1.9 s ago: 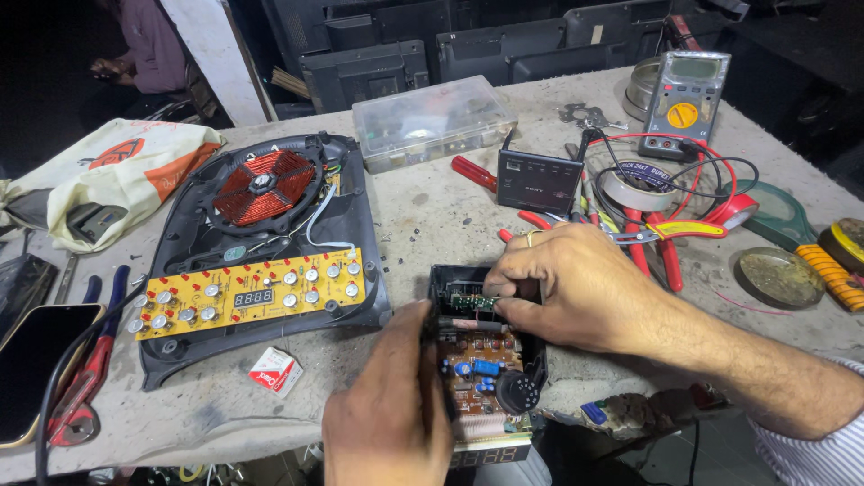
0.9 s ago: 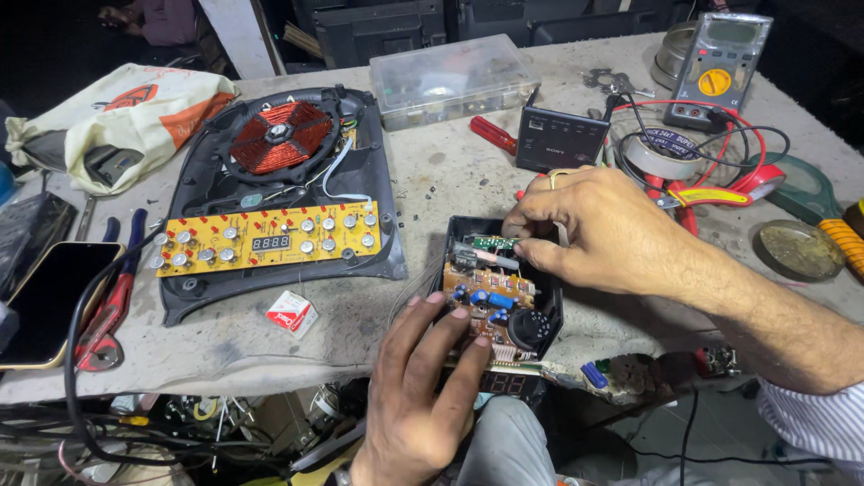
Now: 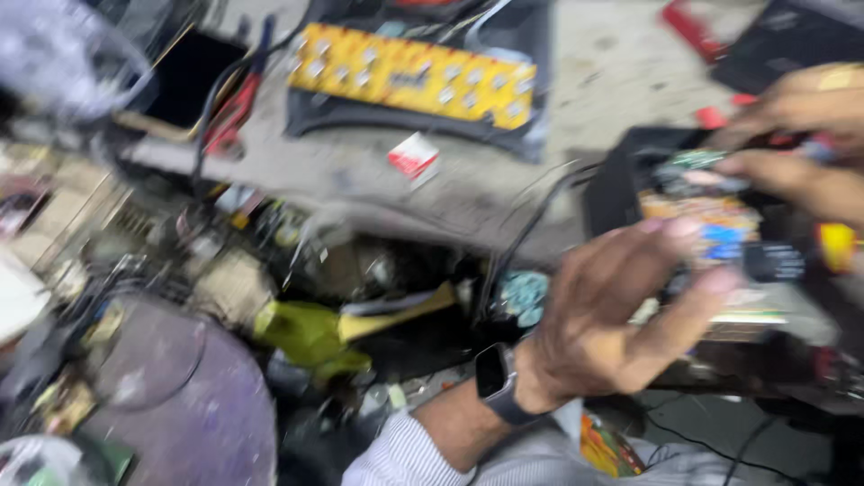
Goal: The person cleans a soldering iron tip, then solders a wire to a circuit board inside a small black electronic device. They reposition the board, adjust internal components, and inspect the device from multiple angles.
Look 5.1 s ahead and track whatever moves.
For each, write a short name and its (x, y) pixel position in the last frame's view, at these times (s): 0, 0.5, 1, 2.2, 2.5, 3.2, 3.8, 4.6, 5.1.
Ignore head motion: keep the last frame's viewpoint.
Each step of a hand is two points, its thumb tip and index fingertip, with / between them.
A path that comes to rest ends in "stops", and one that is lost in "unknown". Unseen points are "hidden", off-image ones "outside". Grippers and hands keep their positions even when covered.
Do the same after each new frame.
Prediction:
small black electronic device with exposed brown circuit board: (702, 236) hidden hidden (606, 190) (621, 219) (634, 220) (628, 226) (624, 218) (612, 215)
small narrow green circuit board: (695, 162) hidden hidden (625, 101) (600, 149) (595, 173) (572, 213) (564, 196) (550, 199)
left hand: (692, 303)/(709, 281) (584, 343)/(587, 324) (552, 231)/(518, 169) (619, 56)/(582, 81) (571, 153)/(566, 157) (578, 229)/(600, 134) (601, 184)/(611, 158) (600, 124)/(619, 123) (624, 142)/(629, 127)

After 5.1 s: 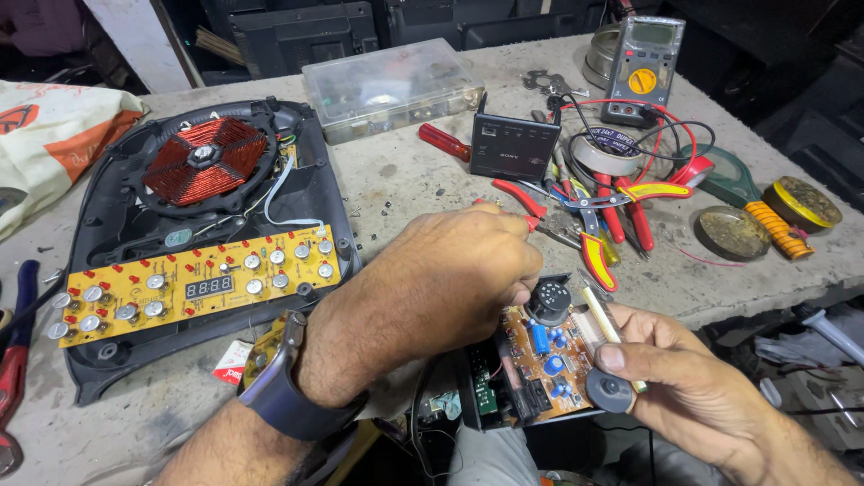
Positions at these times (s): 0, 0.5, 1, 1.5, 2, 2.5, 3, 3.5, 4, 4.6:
small black electronic device with exposed brown circuit board: (535, 358) (537, 353) (540, 353) (547, 344) (547, 340) (566, 359) outside (528, 301) (489, 253) (479, 244)
small narrow green circuit board: (481, 382) (484, 384) (489, 387) (498, 354) (500, 362) (516, 383) outside (498, 339) (484, 281) (464, 280)
left hand: (514, 302)/(512, 289) (493, 301)/(504, 294) (494, 315)/(519, 299) (510, 407)/(484, 353) (540, 426)/(477, 344) (586, 450)/(472, 287) outside/(573, 457) (580, 336)/(430, 291) (519, 307)/(403, 255) (523, 317)/(399, 255)
right hand: (607, 353)/(563, 333) (599, 342)/(562, 329) (598, 345)/(556, 324) (613, 345)/(567, 322) (636, 324)/(584, 306) (635, 313)/(588, 295) (743, 445)/(656, 399) (666, 251)/(657, 211) (546, 318)/(526, 289) (533, 312)/(514, 288)

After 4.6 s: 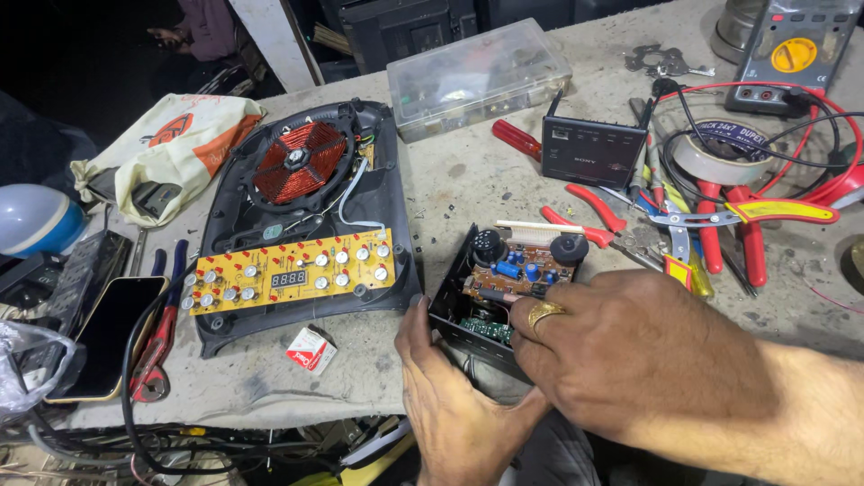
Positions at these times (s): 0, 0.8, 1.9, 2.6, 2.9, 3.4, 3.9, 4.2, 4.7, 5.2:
small black electronic device with exposed brown circuit board: (510, 290) (496, 306) (473, 316) (484, 313) (490, 335) (491, 364) (525, 457) outside (477, 474) outside
small narrow green circuit board: (487, 329) (484, 325) hidden hidden hidden hidden (478, 405) (466, 426) (450, 420) (424, 451)
left hand: (559, 375)/(418, 298) (460, 332)/(470, 314) (417, 331)/(450, 327) (406, 344)/(461, 332) (425, 352)/(469, 335) (547, 466)/(373, 348) (467, 477)/(454, 278) (433, 479)/(493, 294) (413, 464)/(468, 302) outside/(372, 448)
right hand: (562, 380)/(544, 346) (552, 344)/(516, 315) (511, 362)/(511, 333) (530, 384)/(542, 224) (553, 376)/(530, 318) (552, 406)/(559, 382) outside (539, 440)/(522, 423) (495, 417)/(460, 403) (458, 440)/(426, 421)

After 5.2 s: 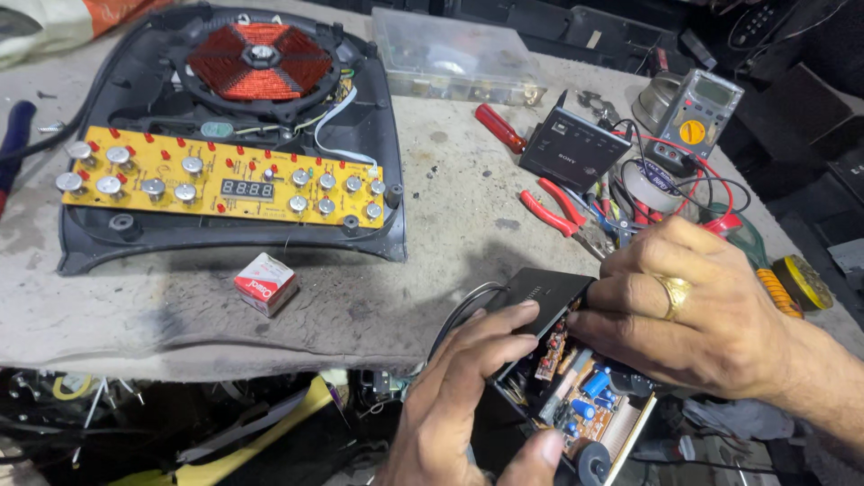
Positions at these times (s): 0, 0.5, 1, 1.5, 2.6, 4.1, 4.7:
small black electronic device with exposed brown circuit board: (567, 378) (580, 408) (593, 462) (565, 297) (567, 272) (571, 303) (579, 325)
small narrow green circuit board: (552, 351) (579, 376) (587, 401) (573, 259) hidden hidden hidden
left hand: (545, 436)/(530, 336) outside/(509, 317) outside/(533, 302) (545, 324)/(595, 182) (548, 214)/(543, 215) (551, 240)/(547, 234) (567, 290)/(584, 270)
right hand: (587, 341)/(577, 316) (598, 365)/(594, 343) (622, 395)/(639, 389) (599, 270)/(619, 258) (580, 215)/(598, 205) (611, 365)/(638, 312) (568, 368)/(587, 355)

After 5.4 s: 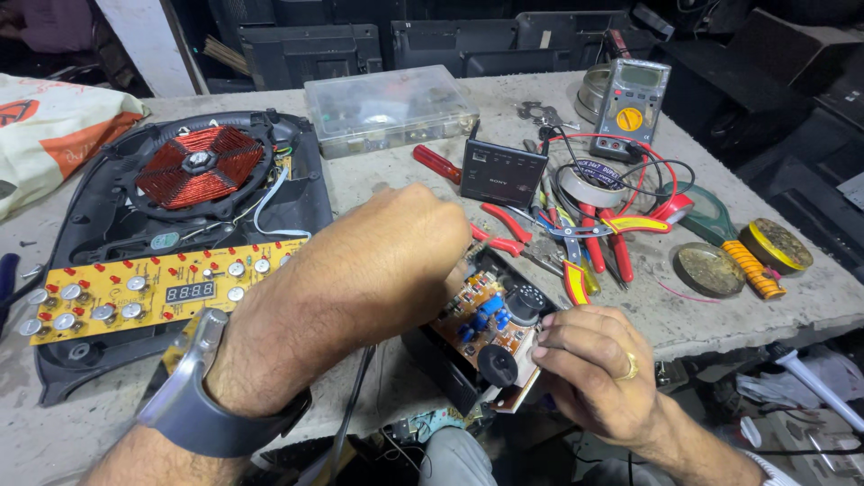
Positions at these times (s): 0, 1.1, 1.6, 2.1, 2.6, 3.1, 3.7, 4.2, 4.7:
small black electronic device with exposed brown circuit board: (486, 328) (483, 321) (481, 319) (494, 333) (480, 318) (465, 317) (473, 327) (478, 334) (472, 324)
small narrow green circuit board: hidden hidden (452, 261) (453, 283) (438, 279) (430, 279) (441, 277) (454, 280) (464, 265)
left hand: (438, 269)/(434, 261) (434, 274)/(430, 253) (447, 309)/(411, 304) (465, 342)/(438, 309) (418, 316)/(416, 288) (405, 304)/(410, 279) (426, 297)/(430, 277) (440, 293)/(447, 255) (444, 285)/(450, 248)
right hand: (541, 359)/(540, 349) (476, 258)/(470, 238) (481, 261)/(478, 242) (474, 275)/(468, 264) (470, 279)/(463, 262) (463, 273)/(452, 258) (463, 271)/(450, 254) (474, 269)/(459, 253) (497, 261)/(494, 243)

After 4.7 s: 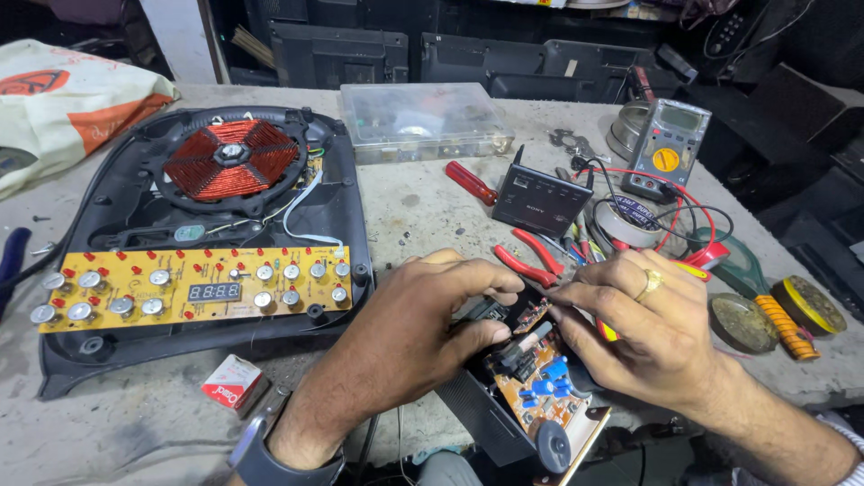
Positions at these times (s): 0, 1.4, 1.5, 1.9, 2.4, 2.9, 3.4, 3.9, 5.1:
small black electronic device with exposed brown circuit board: (529, 381) (506, 363) (510, 365) (513, 377) (508, 385) (515, 389) outside outside outside
small narrow green circuit board: (524, 313) (488, 303) (491, 301) (490, 311) (486, 320) (480, 334) (539, 426) (543, 454) (540, 462)
left hand: (503, 334)/(512, 294) (446, 336)/(448, 321) (454, 345)/(452, 330) (455, 339)/(440, 337) (449, 332)/(446, 322) (464, 359)/(474, 331) (494, 455)/(504, 405) (518, 483)/(540, 426) (515, 484)/(534, 440)
right hand: (557, 311)/(560, 293) (537, 300)/(540, 277) (529, 302)/(533, 285) (522, 310)/(519, 299) (508, 323)/(501, 309) (515, 329)/(511, 310) (592, 442)/(592, 415) (613, 474)/(603, 441) outside/(593, 435)

